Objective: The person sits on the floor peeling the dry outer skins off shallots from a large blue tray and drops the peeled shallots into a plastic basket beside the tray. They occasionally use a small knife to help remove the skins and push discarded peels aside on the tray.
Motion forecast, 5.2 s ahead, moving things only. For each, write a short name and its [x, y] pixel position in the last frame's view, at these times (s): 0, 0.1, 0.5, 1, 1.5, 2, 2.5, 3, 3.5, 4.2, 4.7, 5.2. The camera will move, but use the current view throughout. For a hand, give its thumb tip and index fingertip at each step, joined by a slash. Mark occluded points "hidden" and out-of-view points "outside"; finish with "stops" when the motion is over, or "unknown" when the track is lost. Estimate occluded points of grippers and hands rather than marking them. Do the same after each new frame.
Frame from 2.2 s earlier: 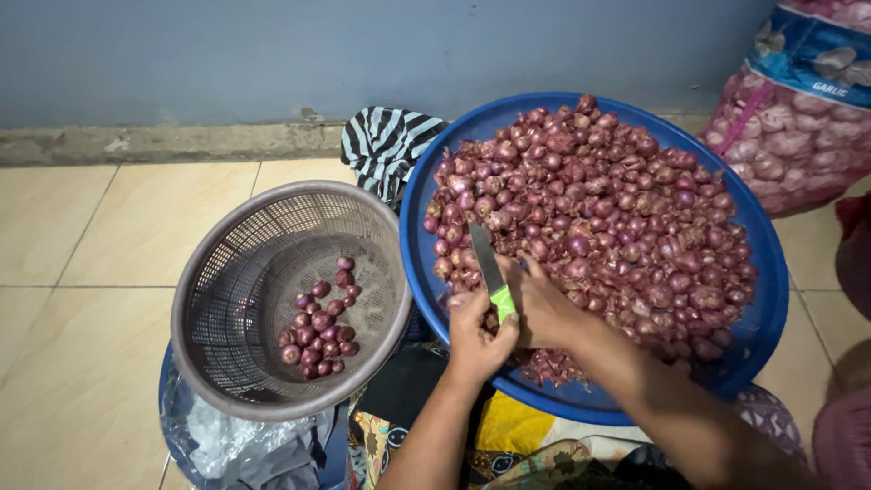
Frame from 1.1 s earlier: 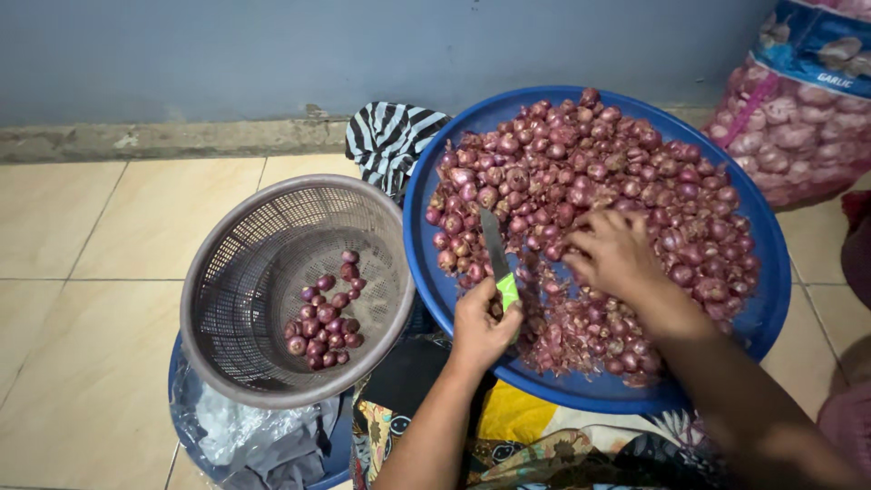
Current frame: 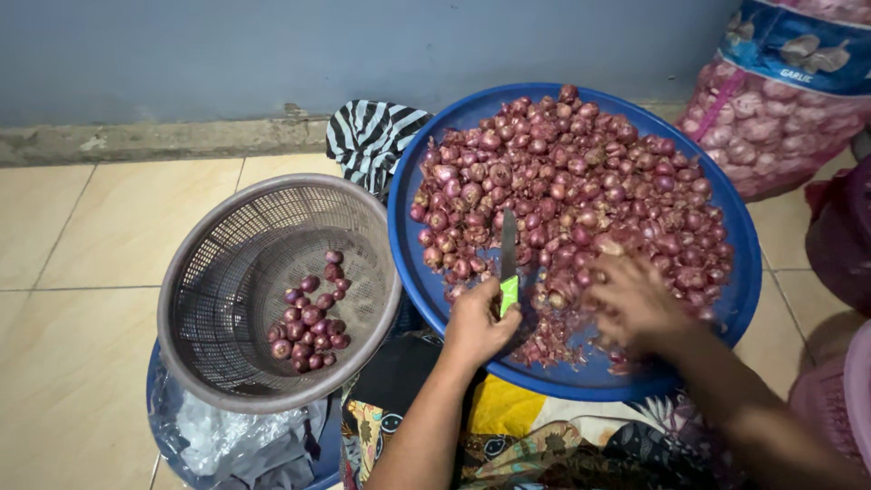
small knife with green handle: [509, 265] [506, 263] [506, 262] [565, 282] [614, 263] [568, 286] [535, 272] [527, 276] [534, 271] [543, 264] [545, 293] [558, 283]
left hand: [516, 307]/[499, 304] [515, 306]/[498, 303] [513, 305]/[495, 303] [533, 315]/[532, 303] [502, 282]/[509, 272] [526, 279]/[528, 274] [516, 278]/[515, 273] [525, 278]/[522, 279] [533, 287]/[530, 280] [449, 289]/[444, 259] [518, 295]/[517, 282] [529, 310]/[517, 282]
right hand: [599, 322]/[587, 303] [603, 299]/[598, 280] [563, 294]/[563, 273] [559, 273]/[536, 262] [600, 261]/[592, 241] [546, 287]/[546, 272] [542, 285]/[530, 258] [540, 289]/[534, 269] [550, 280]/[539, 262] [553, 276]/[542, 253] [521, 308]/[522, 281] [538, 283]/[534, 281]

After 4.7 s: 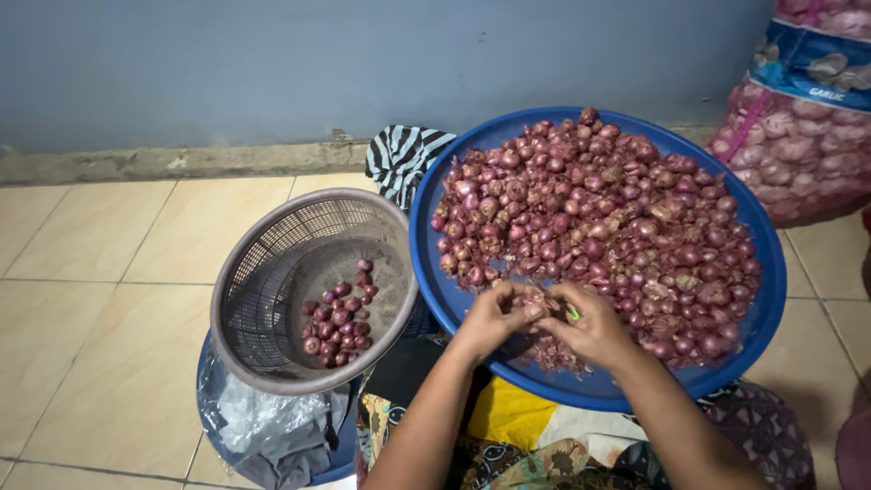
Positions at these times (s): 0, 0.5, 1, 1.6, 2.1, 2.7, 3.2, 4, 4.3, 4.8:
plump purple shallot: [533, 308] [539, 303] [539, 302] [528, 297] [539, 308] [525, 296] [528, 293] [476, 290] [426, 284] [329, 274]
left hand: [536, 309]/[536, 296] [548, 324]/[537, 296] [550, 320]/[540, 298] [539, 313]/[520, 295] [548, 328]/[537, 304] [535, 308]/[532, 299] [528, 300]/[537, 305] [495, 298]/[481, 280] [421, 285]/[402, 259] [512, 287]/[516, 283]
right hand: [539, 322]/[541, 295] [557, 298]/[553, 296] [559, 294]/[559, 281] [550, 310]/[550, 293] [549, 300]/[553, 300] [549, 307]/[541, 292] [554, 311]/[541, 288] [562, 292]/[554, 270] [554, 298]/[555, 286] [555, 304]/[557, 289]

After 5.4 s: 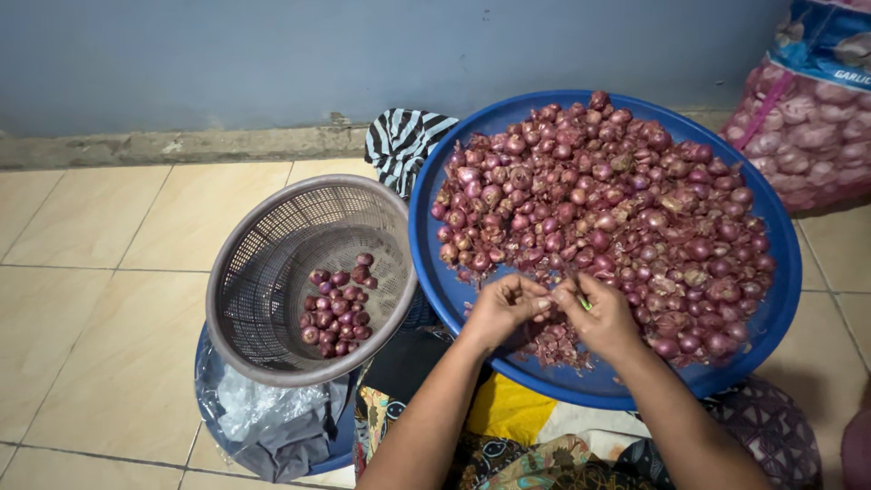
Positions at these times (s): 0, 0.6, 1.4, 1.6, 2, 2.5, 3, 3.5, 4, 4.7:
small knife with green handle: [577, 297] [561, 278] [552, 284] [550, 286] [548, 286] [555, 279] [562, 271] [556, 273] [580, 290] [583, 297]
pale pink shallot: hidden hidden hidden hidden hidden hidden hidden hidden [542, 270] [557, 280]
left hand: [543, 300]/[542, 294] [536, 290]/[535, 284] [547, 302]/[544, 299] [532, 292]/[527, 284] [534, 294]/[527, 285] [546, 311]/[539, 305] [485, 274]/[484, 263] [489, 265]/[495, 250] [540, 269]/[539, 257] [541, 269]/[551, 281]
right hand: [559, 293]/[557, 293] [570, 288]/[558, 273] [561, 295]/[551, 286] [559, 302]/[545, 279] [556, 304]/[545, 272] [554, 300]/[547, 288] [565, 287]/[562, 255] [562, 290]/[556, 259] [555, 289]/[563, 262] [559, 292]/[557, 276]

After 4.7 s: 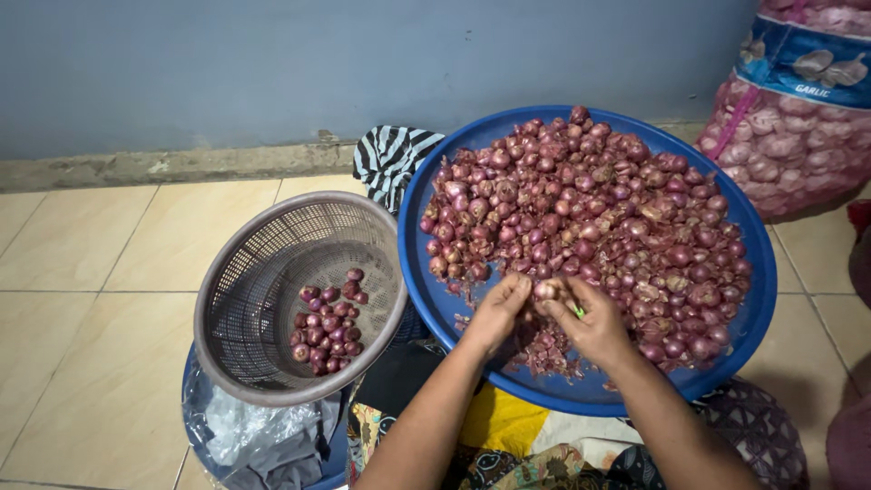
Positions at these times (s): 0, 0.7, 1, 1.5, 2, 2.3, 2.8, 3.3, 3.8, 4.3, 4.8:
small knife with green handle: [572, 306] [574, 302] [575, 300] [576, 297] [574, 301] [557, 300] [557, 297] [557, 295] hidden hidden hidden
round red shallot: hidden hidden hidden hidden hidden [517, 289] [522, 293] [525, 298] [519, 288] [533, 294] [538, 286]
left hand: [530, 280]/[540, 291] [557, 317]/[542, 295] [556, 319]/[544, 296] [524, 291]/[519, 279] [478, 277]/[481, 250] [528, 288]/[526, 283] [531, 287]/[535, 281] [543, 291]/[541, 276] [533, 282]/[523, 265] [542, 299]/[538, 288] [538, 289]/[538, 277]
right hand: [548, 302]/[545, 286] [554, 296]/[552, 290] [563, 291]/[560, 291] [557, 295]/[556, 295] [557, 299]/[560, 292] [535, 302]/[540, 281] [533, 292]/[538, 291] [530, 291]/[535, 292] [531, 296]/[524, 282] [552, 297]/[544, 289] [565, 301]/[554, 280]

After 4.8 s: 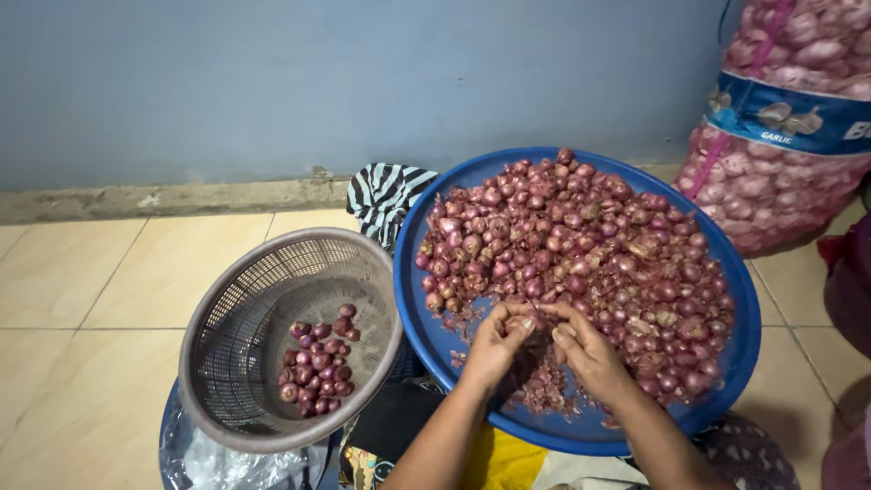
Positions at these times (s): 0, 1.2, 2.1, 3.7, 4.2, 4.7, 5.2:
left hand: [531, 323]/[530, 311] [430, 292]/[429, 283] [527, 331]/[520, 318] [541, 286]/[529, 281] [527, 320]/[517, 314] [535, 333]/[525, 333] [522, 325]/[514, 313]
right hand: [558, 335]/[547, 314] [556, 328]/[548, 305] [524, 351]/[526, 323] unknown

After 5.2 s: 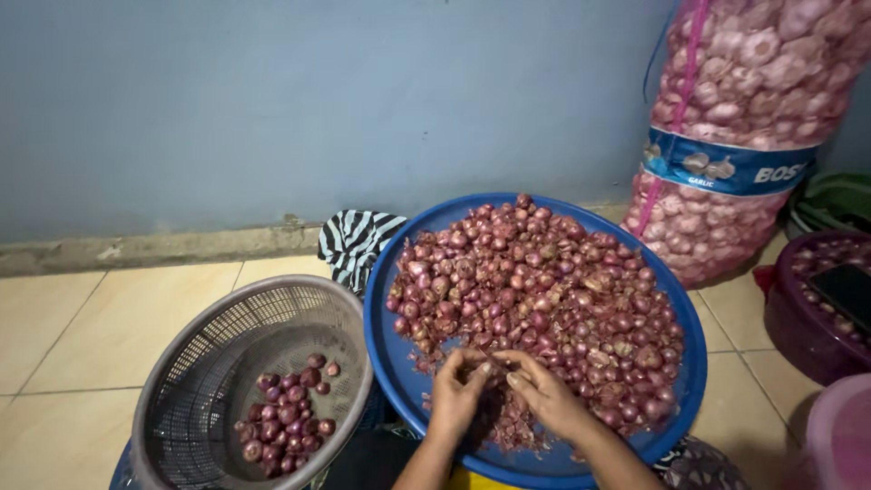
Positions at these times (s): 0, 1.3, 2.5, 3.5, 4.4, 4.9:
pinkish papery shallot: [491, 366] [495, 363] [498, 370] [497, 385] [485, 371] hidden
left hand: [493, 363]/[485, 351] [499, 368]/[484, 349] [498, 369]/[498, 367] [507, 390]/[506, 373] [485, 360]/[481, 354] [456, 311]/[457, 287]
right hand: [508, 376]/[498, 355] [524, 376]/[508, 351] [520, 381]/[506, 360] [536, 363]/[532, 353] [531, 372]/[522, 344] [529, 366]/[527, 348]

